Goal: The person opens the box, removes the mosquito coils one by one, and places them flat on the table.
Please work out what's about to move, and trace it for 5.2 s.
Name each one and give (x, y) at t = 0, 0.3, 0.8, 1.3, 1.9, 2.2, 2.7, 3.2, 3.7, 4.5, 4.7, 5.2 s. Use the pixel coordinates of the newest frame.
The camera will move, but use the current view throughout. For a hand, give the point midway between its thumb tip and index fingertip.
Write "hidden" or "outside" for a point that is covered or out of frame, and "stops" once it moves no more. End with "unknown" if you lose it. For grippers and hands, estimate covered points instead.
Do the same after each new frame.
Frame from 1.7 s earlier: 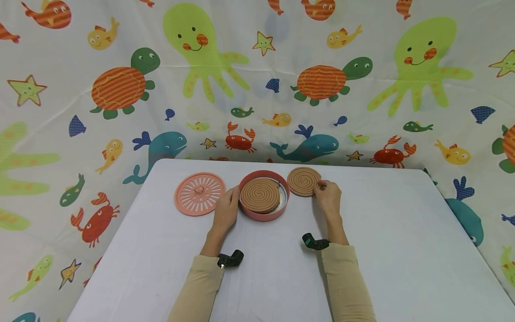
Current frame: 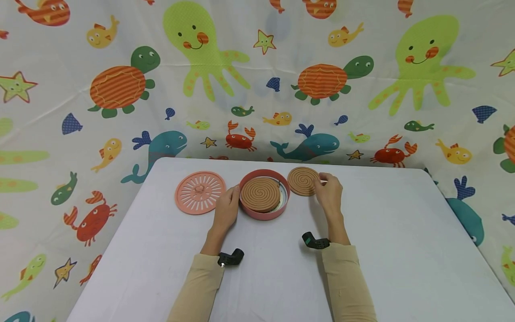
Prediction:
right hand: (314, 176) (314, 174) (313, 171) (310, 170) (304, 169) (300, 170) (292, 172) (285, 176) (276, 180) (267, 187) (266, 190) (266, 192)

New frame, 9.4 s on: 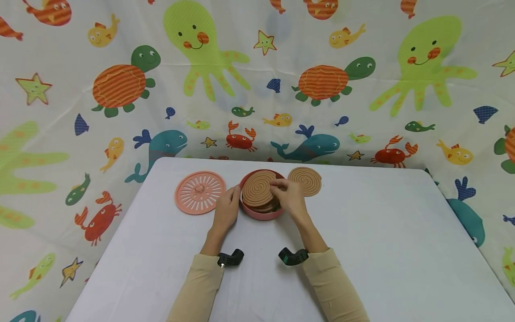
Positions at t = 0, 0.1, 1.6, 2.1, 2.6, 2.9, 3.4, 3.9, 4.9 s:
tan spiral mosquito coil: (261, 188) (261, 187) (273, 178) (281, 174) (289, 172) (293, 172) (300, 173) (310, 172) (322, 172)
right hand: (265, 186) (266, 185) (282, 176) (289, 173) (298, 172) (302, 171) (310, 172) (319, 172) (331, 172)

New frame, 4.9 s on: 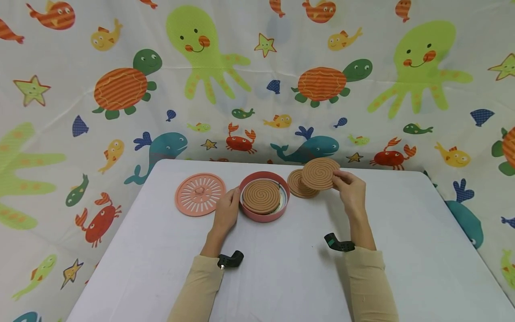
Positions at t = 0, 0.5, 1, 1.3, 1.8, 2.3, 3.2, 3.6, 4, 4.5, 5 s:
tan spiral mosquito coil: (321, 174) (326, 175) (332, 176) (335, 178) (340, 178) (342, 180) (342, 183) stops
right hand: (330, 174) (336, 175) (341, 177) (344, 178) (350, 179) (353, 182) (352, 185) (352, 187) (355, 187) stops

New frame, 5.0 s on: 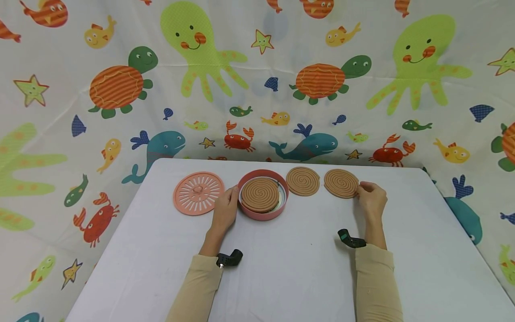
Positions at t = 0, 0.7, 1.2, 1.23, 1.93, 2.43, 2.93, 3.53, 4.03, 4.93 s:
right hand: (358, 185) (358, 183) (358, 179) (358, 178) (357, 173) (355, 171) (353, 168) (349, 167) (347, 165) (338, 165)

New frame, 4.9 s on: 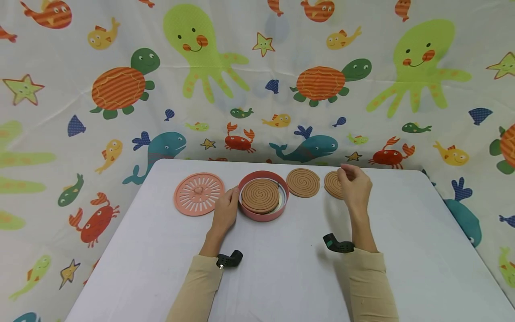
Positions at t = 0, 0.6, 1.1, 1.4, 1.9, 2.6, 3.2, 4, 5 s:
right hand: (338, 166) (327, 167) (315, 169) (308, 171) (300, 175) (291, 177) (276, 183) (265, 190) (263, 194)

